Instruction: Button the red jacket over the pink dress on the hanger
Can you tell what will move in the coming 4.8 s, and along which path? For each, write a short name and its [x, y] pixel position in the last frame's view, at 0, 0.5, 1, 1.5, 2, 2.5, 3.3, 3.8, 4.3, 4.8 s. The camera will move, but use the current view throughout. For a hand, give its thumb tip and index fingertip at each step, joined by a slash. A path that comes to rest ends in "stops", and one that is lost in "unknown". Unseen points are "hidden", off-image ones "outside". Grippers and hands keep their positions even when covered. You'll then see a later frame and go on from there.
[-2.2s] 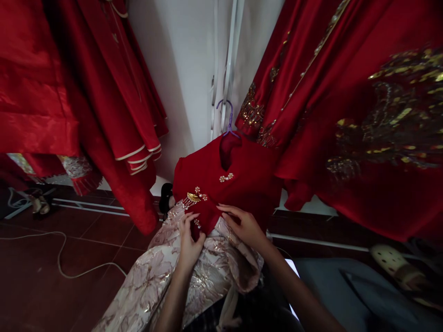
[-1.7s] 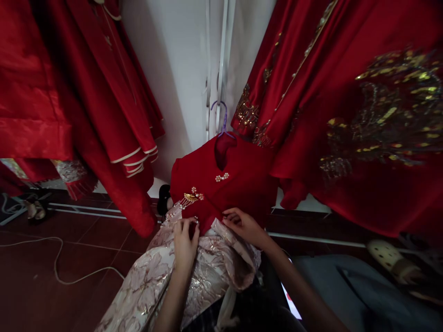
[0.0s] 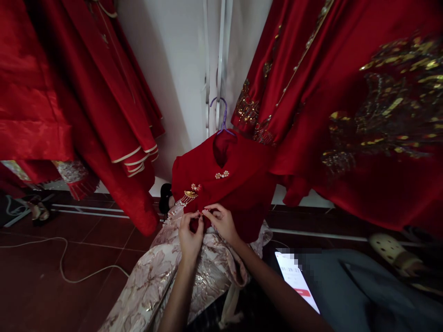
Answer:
left hand: [201, 219]/[200, 215] [203, 219]/[201, 214] [203, 218]/[202, 216] [201, 219]/[197, 211] [206, 219]/[205, 216] [203, 219]/[204, 216] [204, 221]/[202, 218] [199, 203]/[200, 205] [202, 193]/[203, 194] [230, 180]/[230, 176]
right hand: [205, 213]/[205, 211] [206, 213]/[205, 211] [205, 214]/[205, 211] [210, 208]/[212, 201] [222, 212]/[219, 209] [210, 220]/[210, 218] [210, 216]/[210, 215] [222, 213]/[220, 215] [227, 220]/[225, 221] [247, 237]/[245, 238]

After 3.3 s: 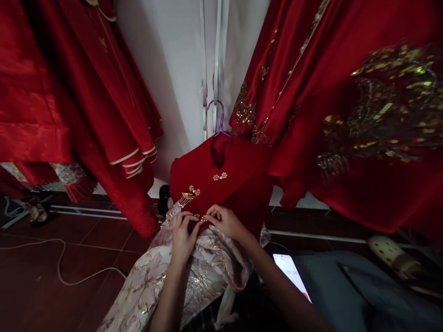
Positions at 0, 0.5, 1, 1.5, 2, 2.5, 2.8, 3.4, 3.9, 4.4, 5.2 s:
red jacket with flower clasps: [220, 184] [221, 184] [221, 185] [225, 188] [221, 193] [221, 156] [217, 160] [176, 216] stops
pink floral brocade dress: [197, 271] [197, 271] [197, 271] [197, 271] [197, 271] [197, 271] [197, 271] [214, 242] [210, 245] [217, 246] [218, 245]
left hand: [200, 222]/[199, 220] [196, 205]/[197, 207] [198, 195]/[200, 196] [226, 182]/[226, 178] [223, 178]/[223, 178] [177, 160]/[177, 156] [169, 164]/[171, 162] [188, 158]/[190, 161] [179, 185]/[177, 185] [221, 188]/[221, 186] [227, 190]/[227, 190]
right hand: [207, 218]/[207, 217] [218, 215]/[216, 217] [222, 222]/[220, 223] [242, 239]/[240, 240] [237, 168]/[228, 158] [238, 162]/[254, 157] [247, 159]/[260, 160] [267, 156]/[262, 156] [276, 188]/[272, 189] [279, 158]/[276, 158] [283, 152]/[279, 151]

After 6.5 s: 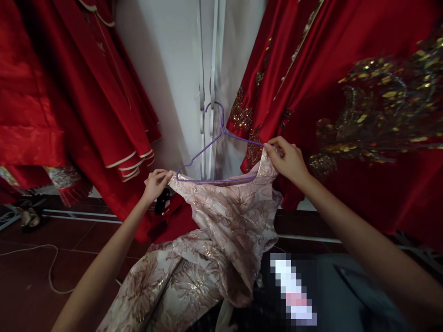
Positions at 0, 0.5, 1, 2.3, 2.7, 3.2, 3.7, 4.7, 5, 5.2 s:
red jacket with flower clasps: [173, 220] [173, 220] [173, 220] [186, 203] [183, 199] [179, 197] [200, 167] [217, 170] [225, 166] [220, 168]
pink floral brocade dress: [213, 249] [215, 250] [214, 252] [236, 259] [221, 258] stops
purple wire hanger: [223, 132] [223, 132] [222, 133] [222, 132] [218, 133] [215, 132] [214, 133] [215, 134] stops
left hand: [171, 177]/[172, 177] [168, 181]/[170, 182] [171, 174]/[173, 175] [207, 145]/[204, 155] [202, 154]/[201, 161] [197, 150]/[199, 158] [193, 156]/[191, 163] [193, 161]/[190, 166] [195, 164]/[190, 167] [196, 173]/[191, 171]
right hand: [266, 147]/[266, 149] [266, 147]/[266, 149] [263, 149]/[264, 151] [263, 157]/[265, 161] [232, 171]/[240, 174] [208, 170]/[203, 175] [230, 152]/[227, 148] [232, 178]/[234, 176] [216, 181]/[220, 183] [242, 170]/[241, 168]

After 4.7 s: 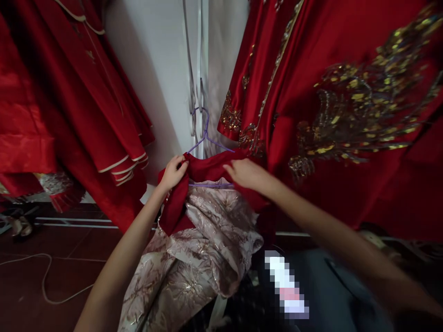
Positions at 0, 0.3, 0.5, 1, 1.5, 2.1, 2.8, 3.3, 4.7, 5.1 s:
red jacket with flower clasps: [209, 172] [217, 167] [212, 170] [214, 184] [213, 183] [212, 182] [213, 180] [214, 180] [212, 188] [212, 187]
left hand: [186, 163]/[183, 168] [188, 165]/[183, 169] [189, 175]/[184, 173] [207, 193]/[203, 184] [206, 193]/[206, 191] [207, 193]/[208, 192] [212, 191]/[213, 192] [205, 216]/[208, 198] [195, 210]/[193, 206] [191, 208]/[192, 203]
right hand: [223, 179]/[226, 177] [208, 182]/[212, 184] [232, 171]/[232, 168] [213, 196]/[210, 187] [211, 191]/[211, 185] [211, 190]/[211, 186] [214, 190]/[210, 181] [235, 211]/[232, 200] [195, 209]/[201, 203] [197, 203]/[202, 201]

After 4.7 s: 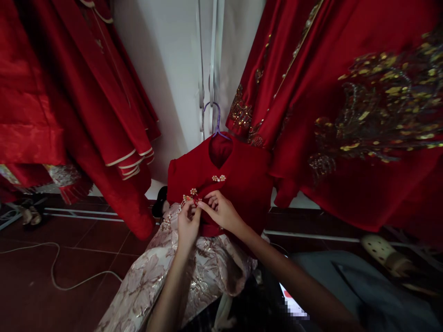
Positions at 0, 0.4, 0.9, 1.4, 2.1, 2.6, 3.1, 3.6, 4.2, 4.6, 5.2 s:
left hand: [201, 206]/[199, 202] [197, 204]/[197, 199] [194, 202]/[193, 196] [198, 202]/[197, 193] [200, 198]/[200, 194] [198, 197]/[197, 195] [217, 220]/[218, 208] [213, 213]/[215, 210] [211, 213]/[208, 210] [210, 215]/[210, 212] [214, 216]/[209, 212]
right hand: [201, 206]/[207, 200] [203, 199]/[208, 197] [202, 198]/[207, 197] [204, 197]/[207, 196] [204, 194]/[204, 192] [204, 192]/[202, 190] [226, 222]/[227, 217] [227, 202]/[227, 199] [215, 209]/[212, 205] [215, 209]/[211, 207] [228, 205]/[227, 202]

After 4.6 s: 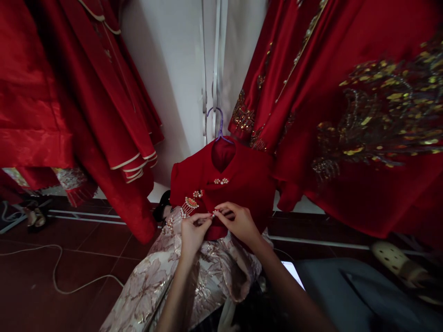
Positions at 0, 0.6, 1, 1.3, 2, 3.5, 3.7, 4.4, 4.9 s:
red jacket with flower clasps: [222, 188] [223, 189] [222, 189] [222, 190] [223, 191] [224, 189] [220, 165] [177, 220] [177, 220]
pink floral brocade dress: [199, 278] [199, 278] [199, 278] [199, 278] [199, 278] [199, 278] [199, 278] [216, 248] [215, 249]
left hand: [213, 220]/[213, 216] [217, 220]/[212, 216] [218, 219]/[212, 219] [205, 205]/[202, 202] [201, 195]/[204, 197] [196, 168]/[200, 153] [175, 168]/[173, 158] [181, 177]/[181, 167] [176, 174]/[174, 177]
right hand: [218, 213]/[214, 211] [231, 209]/[230, 206] [221, 217]/[219, 214] [232, 219]/[230, 218] [233, 228]/[232, 225] [224, 159]/[246, 157] [240, 164]/[250, 165] [266, 159]/[262, 161] [285, 167]/[282, 167]

